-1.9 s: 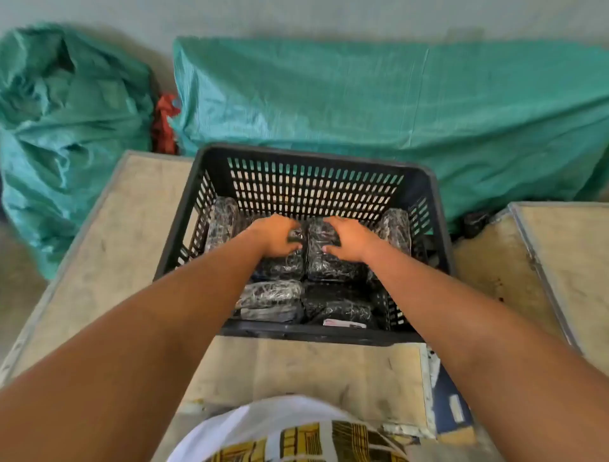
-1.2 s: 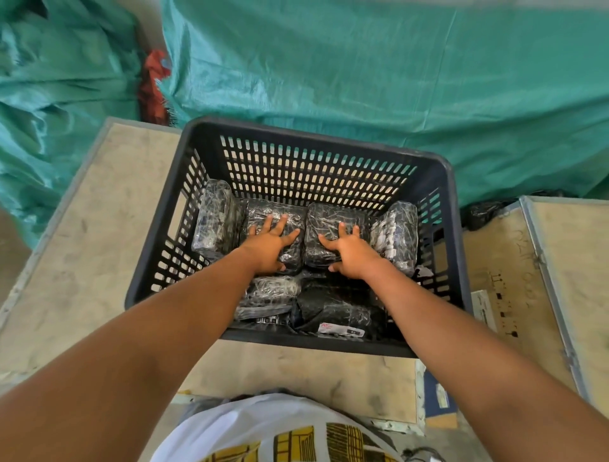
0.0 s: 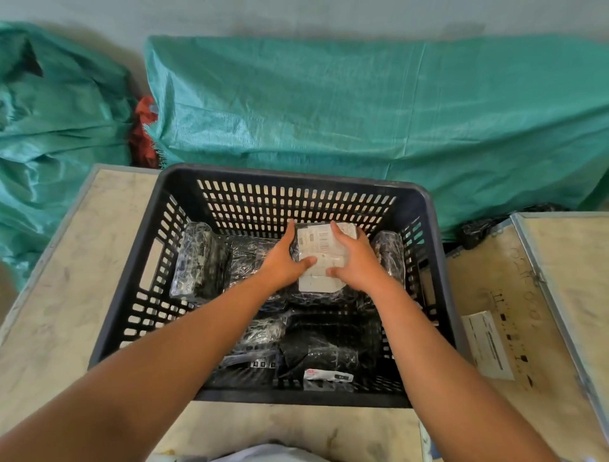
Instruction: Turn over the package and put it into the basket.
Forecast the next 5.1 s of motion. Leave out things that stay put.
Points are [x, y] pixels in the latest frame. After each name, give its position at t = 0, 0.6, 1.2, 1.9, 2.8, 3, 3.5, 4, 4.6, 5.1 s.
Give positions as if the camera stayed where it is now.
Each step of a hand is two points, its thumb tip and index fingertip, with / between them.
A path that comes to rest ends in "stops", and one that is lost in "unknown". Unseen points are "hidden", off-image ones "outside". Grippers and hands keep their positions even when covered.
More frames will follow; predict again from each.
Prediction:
plastic-wrapped black package: [324, 259] [324, 269] [327, 271] [332, 305] hidden hidden hidden hidden hidden hidden
plastic-wrapped black package: [388, 259] [388, 259] [361, 267] [369, 259] [335, 268] [331, 270] [339, 383] stops
large black package with shipping label: [325, 354] [325, 354] [325, 354] [325, 354] [325, 354] [325, 354] [325, 354] [334, 345] [344, 297] [346, 245]
left hand: [314, 260]/[291, 217] [302, 291]/[307, 262] [302, 291]/[307, 263] [354, 277]/[338, 206] [311, 254]/[317, 228] [309, 269]/[310, 235] [314, 321]/[325, 299] [302, 371]/[326, 316] [312, 283]/[334, 243] [333, 271]/[319, 207]
right hand: [325, 275]/[334, 224] [330, 259]/[336, 231] [346, 279]/[369, 237] [383, 208]/[390, 189] [339, 279]/[353, 232] [336, 278]/[353, 237] [354, 344]/[337, 309] [359, 336]/[347, 325] [385, 311]/[383, 294] [359, 266]/[359, 236]

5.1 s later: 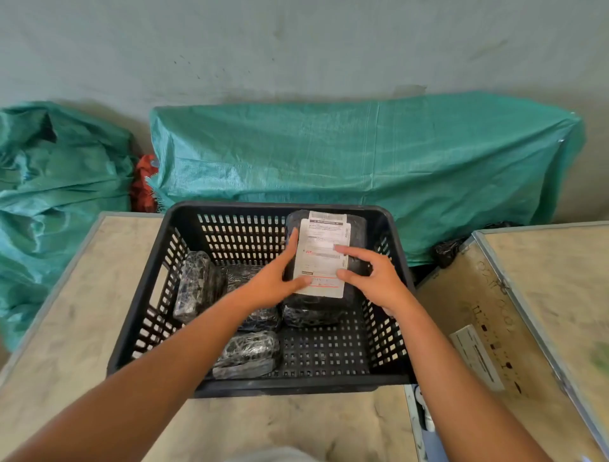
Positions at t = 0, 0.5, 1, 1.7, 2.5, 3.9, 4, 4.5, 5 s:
large black package with shipping label: [324, 258] [315, 264] [315, 266] [318, 269] stops
plastic-wrapped black package: [249, 289] [249, 289] [249, 289] [245, 295] [231, 291] [236, 268] [239, 271] [249, 286] [246, 288]
plastic-wrapped black package: [196, 286] [196, 286] [196, 286] [184, 291] [184, 293] [187, 281] stops
left hand: [315, 279]/[299, 227] [311, 287]/[299, 249] [299, 282]/[292, 247] [171, 295]/[170, 260] [158, 295]/[166, 257] [227, 272]/[214, 231] [233, 290]/[218, 240] [235, 306]/[235, 269] [244, 286]/[236, 255]
right hand: [337, 273]/[334, 249] [322, 282]/[326, 250] [323, 283]/[332, 251] [242, 327]/[232, 290] [248, 307]/[225, 286] [251, 273]/[262, 231] [253, 280]/[261, 240] [261, 301]/[268, 264] [256, 306]/[262, 282]

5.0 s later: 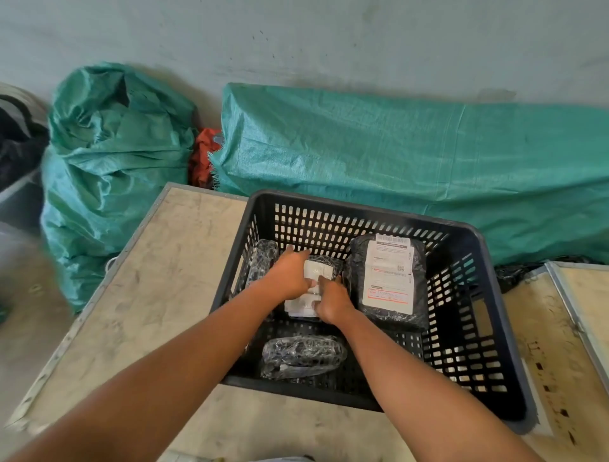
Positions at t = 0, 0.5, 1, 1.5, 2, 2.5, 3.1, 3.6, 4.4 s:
plastic-wrapped black package: [313, 286] [306, 313] stops
plastic-wrapped black package: [261, 265] [257, 281] [256, 290] [280, 286] [298, 264] [306, 264] [307, 275] [313, 286] [313, 338]
left hand: [313, 284]/[306, 251] [243, 274]/[241, 235] [241, 282]/[236, 241] [263, 257]/[268, 237] [290, 238]/[304, 227] [298, 249]/[307, 239] [302, 284]/[299, 252] [315, 272]/[319, 250] [284, 362]/[307, 323]
right hand: [316, 304]/[321, 280] [242, 285]/[260, 248] [273, 282]/[280, 247] [322, 273]/[302, 229] [364, 226]/[368, 198] [316, 270]/[354, 224] [320, 281]/[336, 252] [332, 287]/[330, 263] [321, 353]/[312, 344]

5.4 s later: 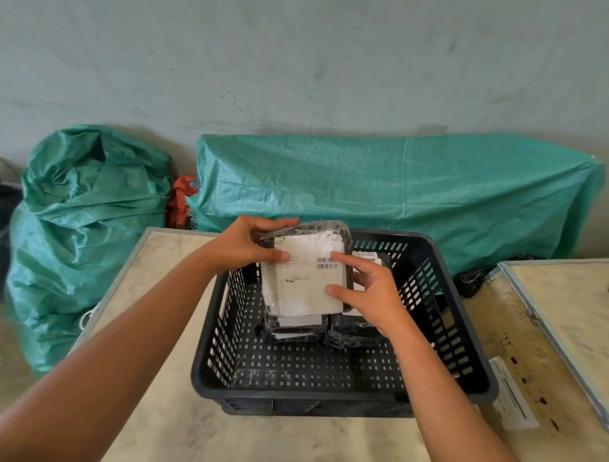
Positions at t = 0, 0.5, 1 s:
plastic-wrapped black package: [306, 270] [296, 281] [299, 287]
left hand: [288, 258]/[297, 225] [297, 289]/[285, 246] [287, 320]/[283, 268]
right hand: [325, 290]/[330, 256] [311, 289]/[311, 260] [302, 319]/[316, 280]

